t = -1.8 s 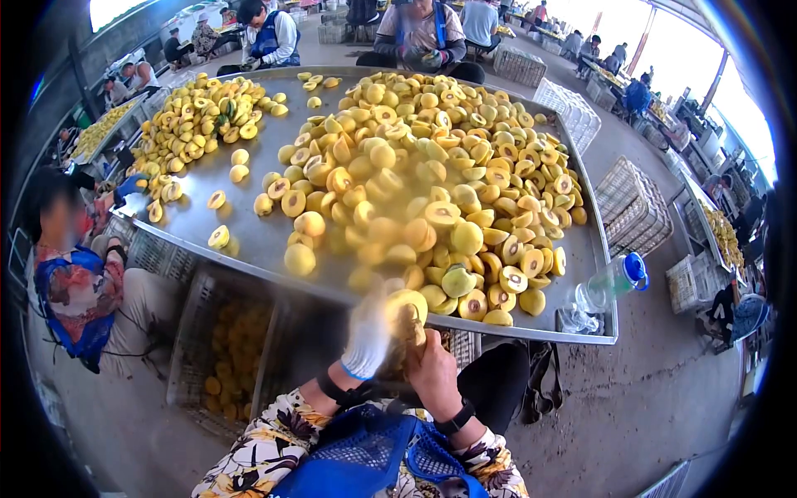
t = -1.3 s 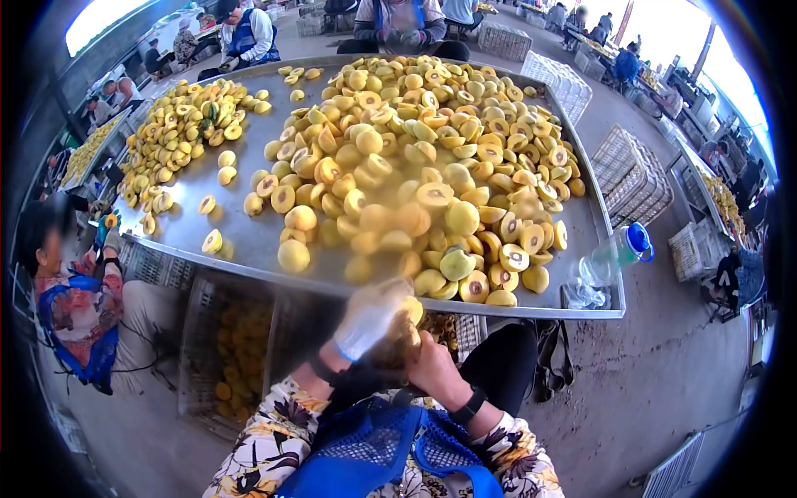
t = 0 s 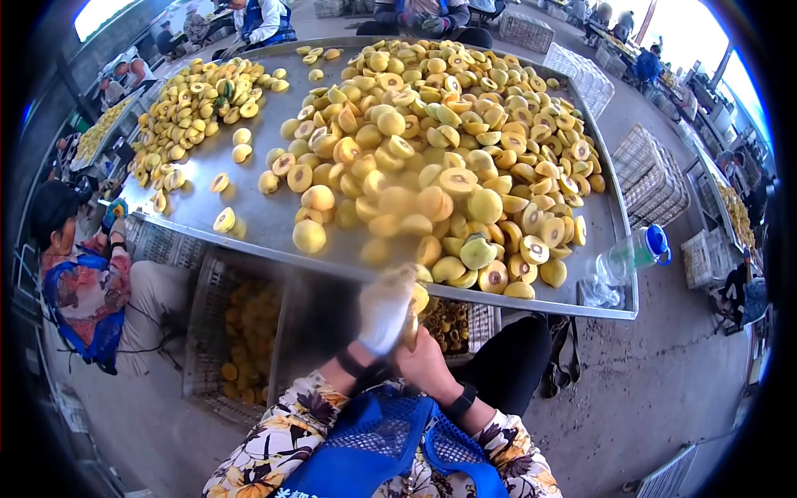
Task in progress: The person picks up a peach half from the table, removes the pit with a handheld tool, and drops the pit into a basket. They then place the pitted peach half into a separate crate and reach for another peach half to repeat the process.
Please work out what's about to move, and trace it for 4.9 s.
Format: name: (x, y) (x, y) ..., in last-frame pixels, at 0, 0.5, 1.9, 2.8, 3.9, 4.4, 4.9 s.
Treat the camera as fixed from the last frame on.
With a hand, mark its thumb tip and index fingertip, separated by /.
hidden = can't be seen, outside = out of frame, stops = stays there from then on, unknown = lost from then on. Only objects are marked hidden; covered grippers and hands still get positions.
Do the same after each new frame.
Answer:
wooden-handled pitting tool: (411, 326) (405, 331) (399, 334) (388, 330) (382, 341) stops
yellow peach half: (417, 299) (412, 301) (397, 314) (388, 309) (383, 319) (382, 318) (368, 320)
left hand: (412, 275)/(414, 277) (407, 276)/(413, 282) (392, 299)/(396, 293) (381, 299)/(384, 290) (375, 304)/(382, 294) (370, 305)/(379, 293) (354, 304)/(367, 293)
right hand: (403, 345)/(408, 335) (399, 347)/(406, 335) (391, 359)/(401, 347) (386, 354)/(397, 345) (380, 364)/(383, 355) (378, 363)/(380, 357) (379, 363)/(383, 346)

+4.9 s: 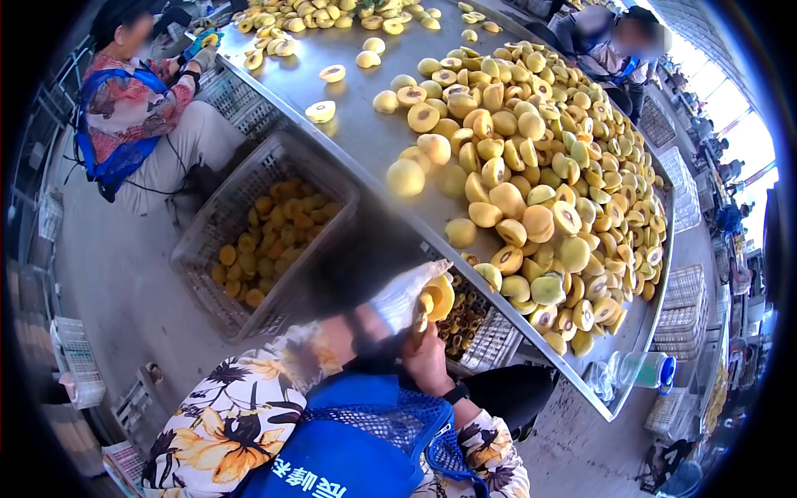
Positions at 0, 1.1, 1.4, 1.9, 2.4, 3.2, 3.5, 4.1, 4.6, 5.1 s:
wooden-handled pitting tool: (421, 320) (464, 342) (465, 340) (462, 339) (456, 336) (511, 330) (490, 321) (465, 334) (491, 334) (470, 325)
yellow peach half: (437, 298) (427, 295) (365, 273) (308, 267) hidden hidden hidden hidden hidden hidden
yellow peach half: (487, 276) (487, 276) (487, 276) (487, 276) (487, 276) (491, 311) (465, 309) (473, 308) (456, 322) (457, 293)
left hand: (434, 275)/(450, 270) (415, 286)/(432, 297) (347, 249)/(369, 258) (294, 231)/(314, 252) (310, 234)/(300, 235) (497, 295)/(507, 287) (470, 284)/(478, 289) (477, 290)/(479, 285) (493, 283)/(482, 312) (466, 281)/(471, 277)
right hand: (409, 339)/(421, 325) (440, 352)/(445, 345) (443, 350)/(447, 342) (441, 350)/(445, 343) (437, 347)/(441, 341) (486, 333)/(512, 322) (471, 326)/(495, 313) (448, 351)/(461, 348) (467, 337)/(484, 336) (452, 333)/(465, 334)

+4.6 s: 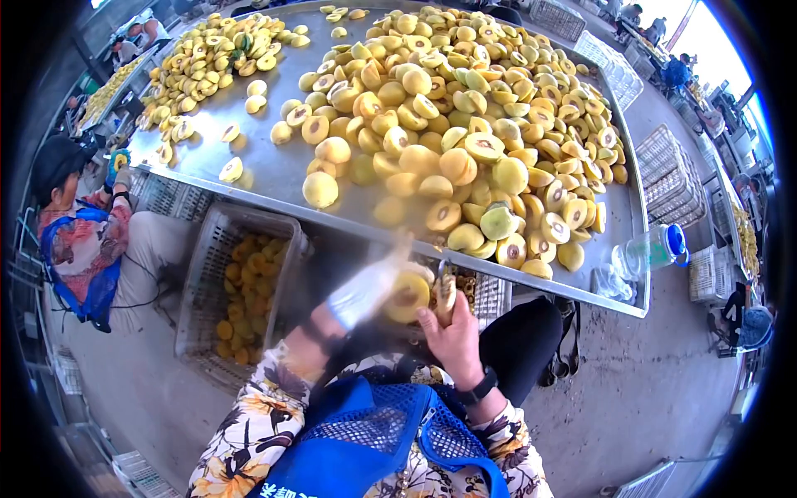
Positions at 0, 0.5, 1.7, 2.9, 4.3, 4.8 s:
wooden-handled pitting tool: (445, 293) (423, 293) (403, 309) (425, 310) (406, 299) (404, 313)
yellow peach half: (406, 296) (399, 269) (408, 281) hidden hidden hidden
yellow peach half: (390, 210) (390, 210) (390, 210) (390, 210) (400, 271) (409, 282)
left hand: (410, 245)/(427, 276) (391, 255)/(402, 248) (406, 255)/(415, 258) (280, 239)/(273, 232) (383, 242)/(406, 255) (395, 254)/(411, 258)
right hand: (420, 306)/(440, 297) (407, 308)/(423, 304) (390, 334)/(391, 329) (415, 330)/(418, 325) (404, 328)/(415, 315) (393, 333)/(399, 323)

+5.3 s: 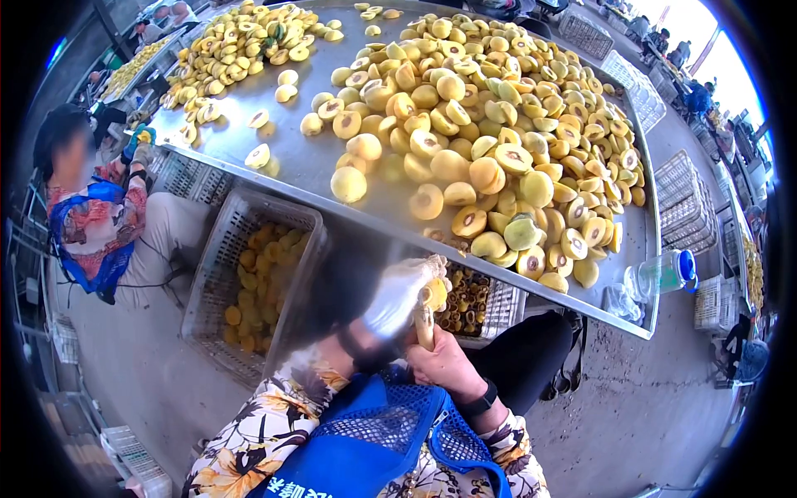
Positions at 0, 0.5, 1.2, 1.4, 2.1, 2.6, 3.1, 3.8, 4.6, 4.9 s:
wooden-handled pitting tool: (425, 322) (457, 323) (446, 322) (487, 303) (421, 299) (428, 305) (424, 309) (415, 317) (434, 311) (439, 304)
yellow peach half: (433, 294) (406, 269) hidden hidden hidden hidden hidden hidden hidden hidden
yellow peach half: (426, 202) (426, 202) (440, 217) (444, 220) (418, 266) (423, 272) (420, 276) (425, 288) (405, 264) hidden
left hand: (430, 280)/(442, 274) (384, 233)/(414, 249) (444, 206)/(436, 190) (440, 233)/(449, 209) (399, 245)/(412, 240) (411, 256)/(415, 244) (410, 253)/(422, 252) (414, 264)/(426, 269) (391, 243)/(407, 240) (315, 227)/(301, 230)
right hand: (408, 350)/(409, 343) (439, 355)/(436, 343) (435, 336)/(439, 329) (465, 313)/(467, 299) (411, 314)/(426, 296) (417, 321)/(432, 311) (414, 329)/(429, 320) (406, 337)/(409, 330) (423, 330)/(423, 328) (429, 319)/(439, 309)

